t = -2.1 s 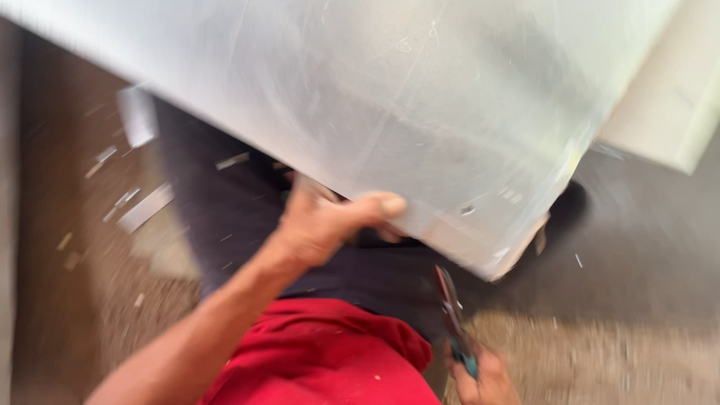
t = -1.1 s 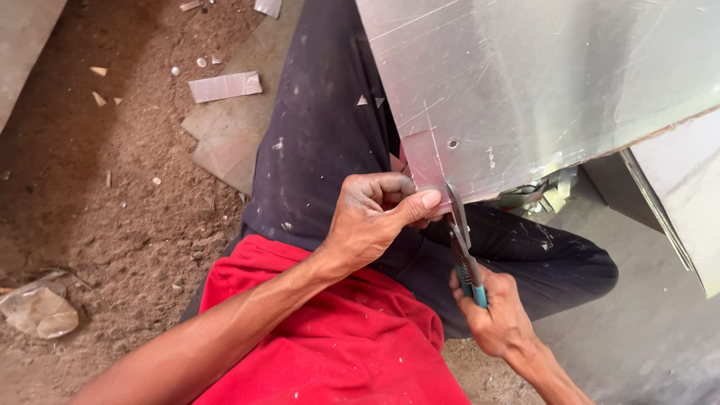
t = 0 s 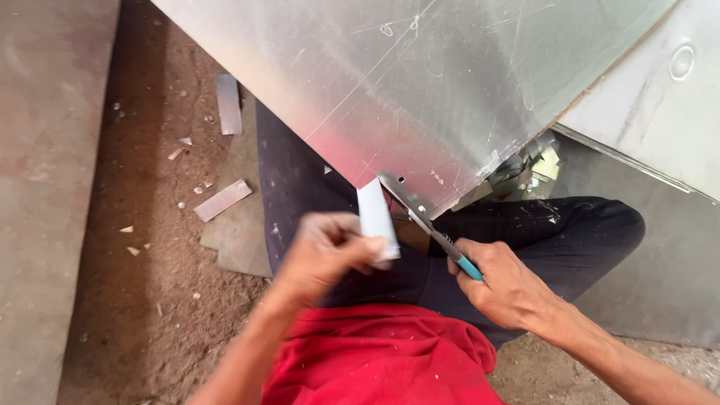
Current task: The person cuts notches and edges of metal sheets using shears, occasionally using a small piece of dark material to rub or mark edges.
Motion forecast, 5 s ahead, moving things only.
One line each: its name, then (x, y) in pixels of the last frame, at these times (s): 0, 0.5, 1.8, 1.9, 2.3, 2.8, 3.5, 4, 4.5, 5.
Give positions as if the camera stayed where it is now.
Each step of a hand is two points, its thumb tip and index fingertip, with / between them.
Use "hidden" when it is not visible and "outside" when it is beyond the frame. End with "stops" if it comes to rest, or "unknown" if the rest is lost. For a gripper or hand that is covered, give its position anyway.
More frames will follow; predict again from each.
silver metal sheet: (416, 73) (416, 73) (257, 1) outside outside (426, 27) (477, 77) (458, 67) (329, 32) (267, 36)
teal-handled shears: (434, 233) (481, 294) (373, 166) (372, 159) (379, 141) (492, 251) (495, 237) (489, 230) (436, 218) (403, 167)
small silver metal strip: (377, 219) (373, 202) hidden hidden hidden hidden hidden hidden hidden hidden
left hand: (381, 242)/(382, 240) (370, 217)/(376, 222) (190, 176)/(196, 138) (181, 173)/(189, 134) (147, 107)/(174, 132) (509, 160)/(502, 160) (525, 178)/(519, 178) (511, 179)/(504, 183) (315, 161)/(269, 146) (272, 156)/(287, 139)
right hand: (464, 273)/(460, 270) (495, 337)/(493, 325) (414, 215)/(391, 195) (416, 203)/(401, 188) (432, 178)/(429, 172) (473, 310)/(448, 261) (462, 272)/(455, 254) (453, 256)/(447, 252) (451, 280)/(441, 281) (437, 228)/(418, 210)

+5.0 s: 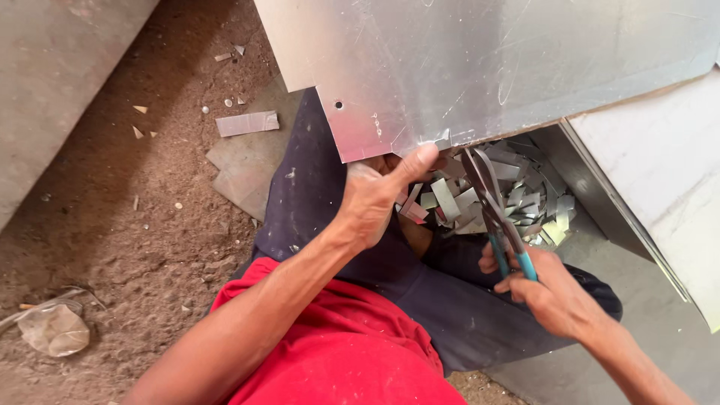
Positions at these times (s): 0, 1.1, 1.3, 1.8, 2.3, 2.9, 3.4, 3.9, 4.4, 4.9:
silver metal sheet: (461, 62) (441, 87) (445, 80) (467, 84) (466, 88) (475, 80) (462, 86) (517, 60) (537, 27) (528, 0)
teal-handled shears: (495, 216) (464, 186) (490, 173) (501, 185) (481, 183) (491, 205) (437, 217) (543, 360) outside outside
left hand: (424, 158)/(429, 149) (435, 161)/(432, 150) (428, 161)/(419, 147) (429, 155)/(433, 148) (434, 164)/(433, 159) (384, 170)/(386, 158) (373, 163)/(369, 156) (483, 161)/(476, 151) (474, 173)/(480, 157) (492, 176)/(483, 153)
right hand: (506, 282)/(489, 258) (421, 287)/(409, 266) (466, 264)/(463, 258) (524, 273)/(503, 253) (429, 306)/(417, 270) (459, 291)/(443, 258) (424, 273)/(411, 260) outside/(457, 390) (492, 367)/(501, 361) (483, 342)/(489, 334)

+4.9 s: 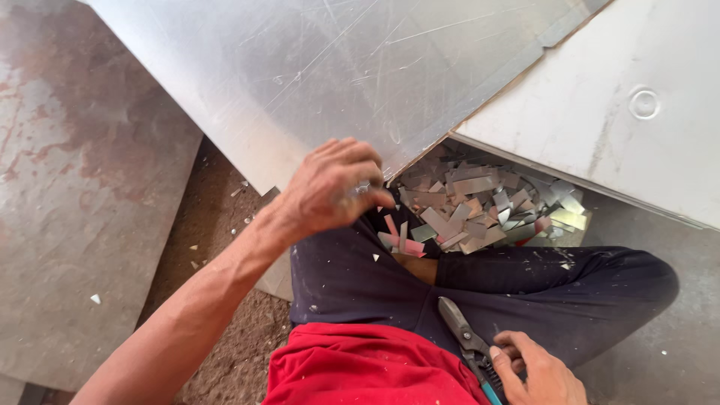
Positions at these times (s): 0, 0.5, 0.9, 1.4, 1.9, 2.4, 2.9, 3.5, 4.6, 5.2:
silver metal sheet: (338, 68) (372, 12) (374, 12) (356, 32) (452, 56) (556, 8) outside outside hidden hidden
white metal sheet with ring mark: (619, 113) (619, 113) (619, 113) (619, 113) (619, 113) (619, 113) (619, 113) (619, 113) (619, 113) outside
left hand: (389, 202)/(377, 186) (389, 174)/(394, 169) (396, 194)/(398, 179) (215, 119)/(210, 121) (400, 245)/(397, 236) (299, 60)/(289, 81) (260, 103)/(261, 111) outside outside (419, 5)/outside
right hand: (491, 348)/(499, 338) (464, 314)/(468, 309) (454, 301)/(456, 297) (362, 250)/(358, 203) (423, 330)/(420, 302) (608, 231)/(604, 230) (692, 72)/(684, 85) outside outside (665, 142)/(670, 166)

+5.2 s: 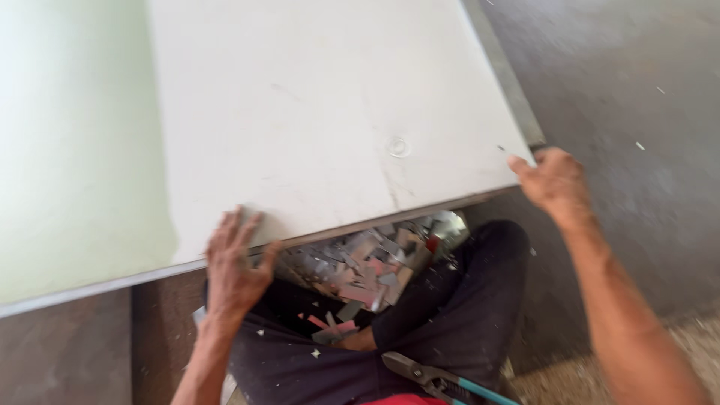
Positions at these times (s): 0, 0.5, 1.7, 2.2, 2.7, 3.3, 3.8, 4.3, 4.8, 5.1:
white metal sheet with ring mark: (270, 129) (253, 148) (208, 138) (340, 223) stops
small dark marking piece: hidden hidden hidden hidden hidden (549, 320) (483, 241) (512, 290) (543, 344) (518, 304)
left hand: (280, 239)/(259, 207) (249, 248)/(268, 214) (212, 213)/(221, 190) (264, 352)/(263, 294) (381, 341)/(399, 323) (432, 337)/(440, 299) (415, 296)/(449, 257) (423, 298)/(457, 259) (414, 283)/(460, 245) (417, 281)/(459, 244)
right hand: (513, 165)/(534, 171) (568, 176)/(565, 159) (517, 132)/(513, 112) (520, 313)/(521, 312) (551, 307)/(554, 302) (537, 321)/(552, 314) (499, 237)/(497, 233) (516, 228)/(497, 234) (530, 320)/(534, 306) (517, 288)/(521, 279)

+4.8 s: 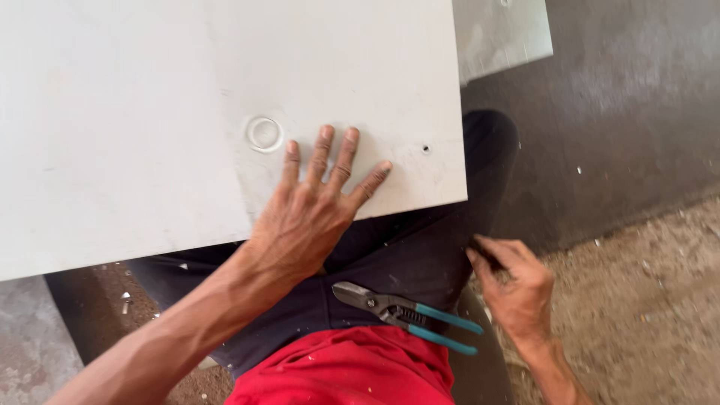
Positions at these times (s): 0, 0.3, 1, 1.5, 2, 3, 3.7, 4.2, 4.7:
teal-handled shears: (399, 313) (399, 313) (399, 313) (399, 313) (399, 313) (391, 289) (341, 304) (373, 269) (385, 293)
white metal sheet with ring mark: (231, 118) (231, 118) (231, 118) (231, 118) (231, 118) (139, 276) (130, 295) (141, 244) (211, 195)
small dark marking piece: (486, 259) (465, 220) (461, 212) (458, 207) (479, 229) (430, 251) stops
left hand: (329, 209)/(391, 160) (330, 209)/(389, 158) (323, 210)/(381, 160) (331, 203)/(386, 158) (329, 213)/(379, 162) (231, 387)/(230, 371) outside/(168, 370) (206, 329)/(224, 316) (319, 247)/(333, 250)
right hand: (470, 248)/(480, 231) (457, 218)/(466, 206) (445, 201)/(453, 196) (454, 201)/(460, 192) (462, 228)/(474, 204) (426, 352)/(391, 322) (349, 355)/(344, 346) (401, 321)/(377, 309) (363, 369)/(349, 317)

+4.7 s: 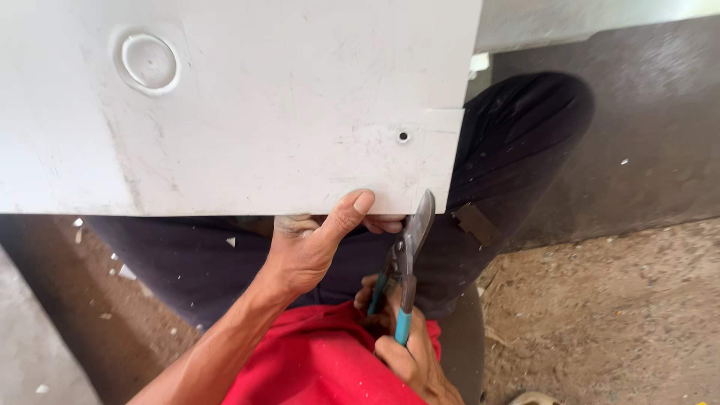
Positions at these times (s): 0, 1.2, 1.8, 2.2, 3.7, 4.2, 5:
teal-handled shears: (405, 261) (366, 236) (429, 211) (486, 291) (466, 296) (292, 316) (210, 350)
white metal sheet with ring mark: (236, 107) (197, 91) (165, 94) (195, 74) (143, 155) outside outside
left hand: (368, 202)/(380, 208) (332, 213)/(337, 218) (335, 228)/(340, 210) (294, 214)/(308, 192) (328, 249)/(328, 243) (152, 346)/(122, 290) (142, 363)/(124, 305)
right hand: (382, 344)/(367, 282) (348, 290)/(339, 277) (428, 263)/(423, 261) (449, 333)/(435, 319) (481, 336)/(474, 327) (355, 347)/(336, 286) (290, 366)/(275, 347)

